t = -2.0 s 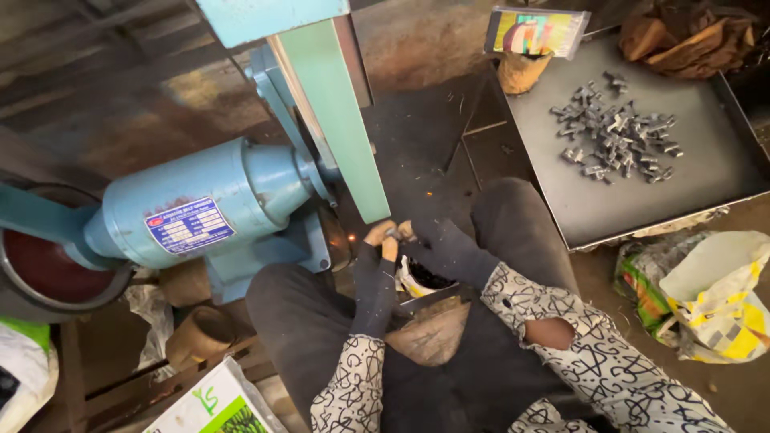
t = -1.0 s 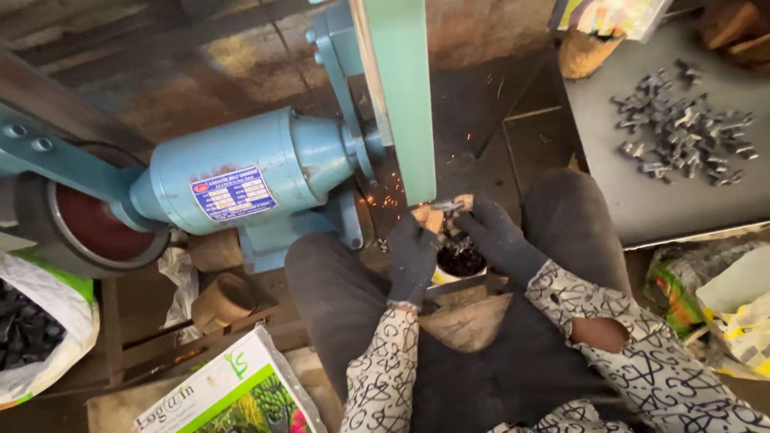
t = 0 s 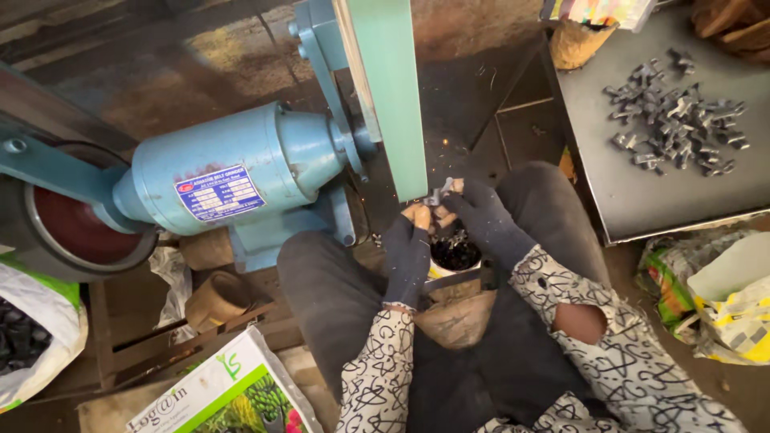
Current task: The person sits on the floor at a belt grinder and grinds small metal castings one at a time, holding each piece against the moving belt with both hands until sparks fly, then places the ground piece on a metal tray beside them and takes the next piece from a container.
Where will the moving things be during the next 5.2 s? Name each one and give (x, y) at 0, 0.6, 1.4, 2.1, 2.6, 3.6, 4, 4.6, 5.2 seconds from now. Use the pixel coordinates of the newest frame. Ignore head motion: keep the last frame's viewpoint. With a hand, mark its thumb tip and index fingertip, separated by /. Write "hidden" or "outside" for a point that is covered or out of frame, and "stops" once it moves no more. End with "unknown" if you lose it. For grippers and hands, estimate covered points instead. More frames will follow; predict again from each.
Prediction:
small metal casting: hidden hidden (419, 216) (412, 229) (413, 233) hidden hidden (423, 243) (418, 212)
left hand: (425, 210)/(426, 208) (470, 265)/(461, 264) (415, 224)/(417, 212) (396, 216)/(423, 210) (400, 217)/(424, 204) (522, 178)/(522, 174) (518, 185)/(512, 172) (420, 223)/(423, 214) (412, 218)/(420, 207)
right hand: (443, 198)/(436, 199) (615, 144)/(625, 130) (433, 227)/(431, 220) (424, 245)/(418, 236) (432, 226)/(435, 214) (546, 149)/(551, 136) (542, 145)/(547, 130) (449, 229)/(444, 226) (421, 228)/(415, 232)

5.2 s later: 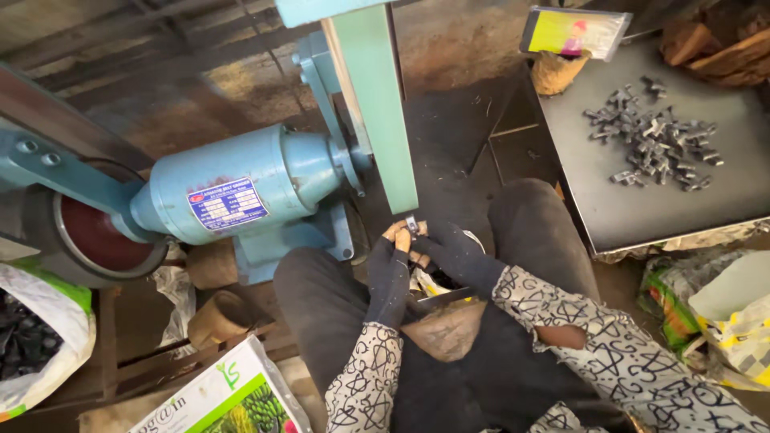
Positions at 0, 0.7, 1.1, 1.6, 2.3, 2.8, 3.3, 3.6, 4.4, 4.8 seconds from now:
small metal casting: (411, 226) (415, 226) (422, 214) (427, 219) (420, 236) (418, 224) (414, 222) (416, 225) (423, 219) (431, 217)
left hand: (405, 231)/(413, 221) (406, 232)/(413, 225) (412, 227)/(413, 236) (419, 236)/(415, 219) (419, 240)/(425, 225) (409, 229)/(416, 221) (404, 226)/(409, 225) (416, 230)/(415, 220) (411, 225)/(416, 220) (420, 226)/(420, 221)
right hand: (414, 241)/(409, 245) (417, 241)/(417, 244) (427, 227)/(422, 228) (435, 234)/(427, 224) (432, 255)/(428, 242) (420, 239)/(416, 243) (414, 236)/(413, 234) (424, 240)/(424, 228) (432, 226)/(432, 228) (441, 226)/(436, 223)

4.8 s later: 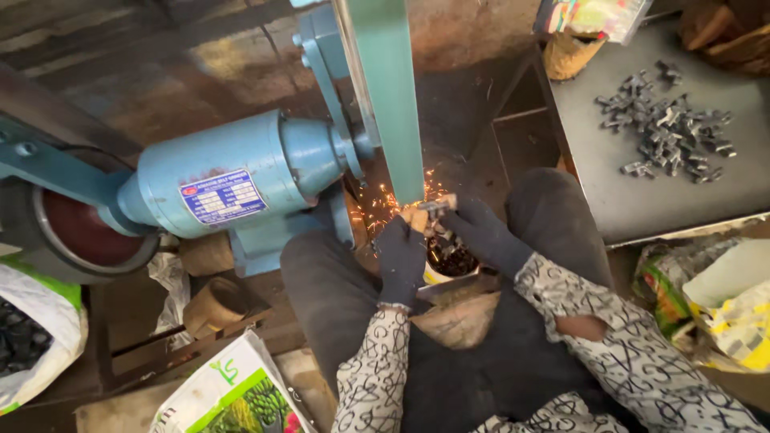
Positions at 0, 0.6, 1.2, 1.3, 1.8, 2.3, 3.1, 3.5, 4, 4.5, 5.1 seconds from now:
small metal casting: hidden hidden hidden hidden hidden hidden hidden (510, 175) (416, 245) (411, 238) (418, 213)
left hand: (424, 217)/(423, 212) (421, 229)/(416, 215) (419, 216)/(424, 216) (420, 211)/(424, 209) (458, 255)/(447, 255) (455, 270)/(442, 260) (455, 261)/(445, 257) (454, 225)/(466, 227) (407, 230)/(400, 215) (419, 231)/(411, 215) (408, 221)/(412, 218)
right hand: (444, 218)/(439, 213) (435, 227)/(433, 226) (435, 208)/(432, 211) (441, 201)/(436, 202) (538, 151)/(552, 130) (621, 71)/(636, 64) (650, 97)/(655, 91) (515, 165)/(518, 152) (429, 253)/(426, 254) (417, 254)/(417, 267) (418, 229)/(419, 237)

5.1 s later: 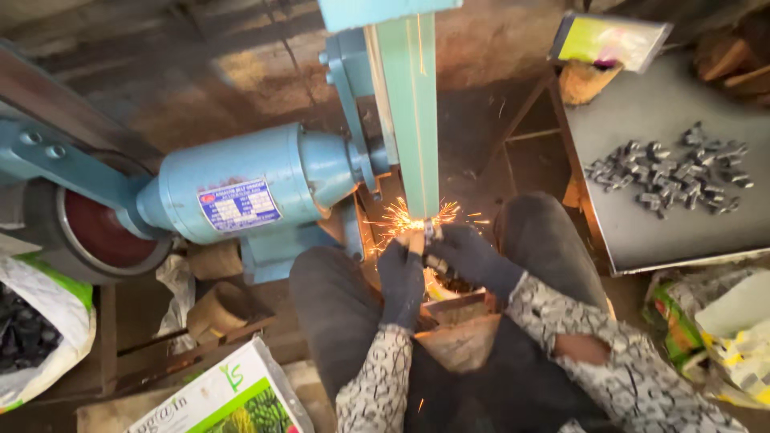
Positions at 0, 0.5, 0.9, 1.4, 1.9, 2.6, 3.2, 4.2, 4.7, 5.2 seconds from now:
small metal casting: (428, 230) (427, 229) (432, 230) (439, 223) (429, 237) (449, 224) (446, 235) (468, 230) hidden hidden
small metal casting: hidden hidden hidden hidden hidden hidden hidden hidden (593, 162) (428, 255)
left hand: (418, 237)/(423, 234) (419, 234)/(425, 237) (423, 239)/(420, 231) (428, 236)/(426, 243) (426, 240)/(434, 230) (434, 234)/(429, 237) (431, 246)/(424, 230) (462, 261)/(459, 255) (475, 257)/(471, 269) (417, 243)/(423, 235)
right hand: (428, 245)/(428, 253) (429, 246)/(427, 249) (441, 245)/(439, 246) (439, 235)/(434, 234) (438, 250)/(426, 247) (454, 235)/(451, 229) (447, 244)/(447, 249) (539, 200)/(534, 176) (565, 163)/(568, 144) (430, 273)/(428, 280)

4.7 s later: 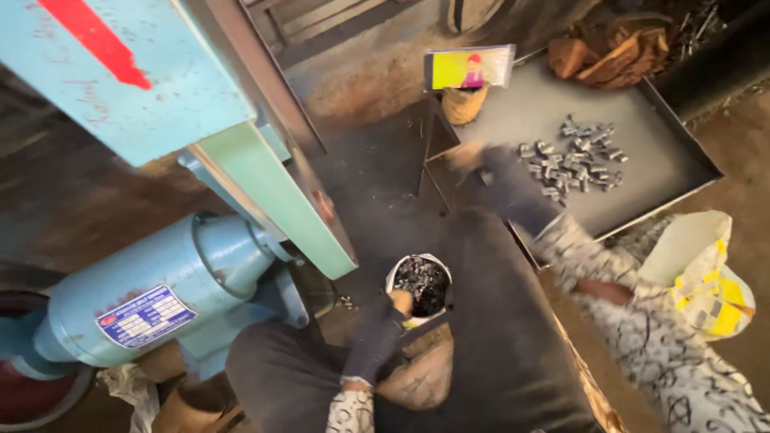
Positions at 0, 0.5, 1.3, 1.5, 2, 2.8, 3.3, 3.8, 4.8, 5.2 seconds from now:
small metal casting: (484, 176) (366, 300) (360, 275) (360, 275) (369, 265) (364, 271) (377, 262) (379, 275) hidden hidden
left hand: (409, 290)/(412, 300) (352, 291)/(358, 280) (352, 283)/(357, 276) (354, 286)/(357, 277) (362, 283)/(361, 290) (353, 278)/(354, 270) (364, 273)/(366, 270) (365, 289)/(360, 277) (407, 308)/(402, 306) (412, 303)/(407, 298)
right hand: (461, 183)/(458, 165) (369, 319)/(370, 326) (364, 291)/(365, 295) (369, 290)/(361, 283) (372, 276)/(369, 276) (373, 273)/(371, 278) (387, 269)/(387, 267) (381, 285)/(381, 286) (460, 214)/(462, 191) (488, 161)/(483, 157)

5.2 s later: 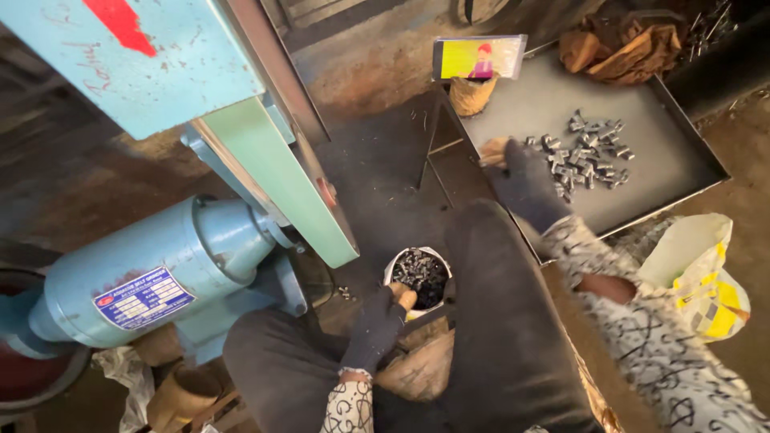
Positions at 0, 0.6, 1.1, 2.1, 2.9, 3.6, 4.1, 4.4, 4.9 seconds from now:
small metal casting: hidden (363, 289) (360, 265) (371, 259) (373, 255) (375, 272) (367, 252) (373, 242) hidden
left hand: (411, 294)/(406, 289) (353, 283)/(359, 271) (352, 274)/(359, 269) (369, 274)/(368, 266) (359, 267)/(365, 262) (362, 276)/(366, 268) (356, 267)/(363, 264) (364, 265)/(369, 260) (421, 316)/(408, 318)
right hand: (493, 154)/(488, 150) (369, 308)/(365, 311) (362, 282)/(367, 284) (381, 268)/(377, 259) (383, 264)/(385, 262) (384, 279)/(375, 254) (367, 257)/(371, 257) (378, 246)/(375, 248) (504, 152)/(489, 131)

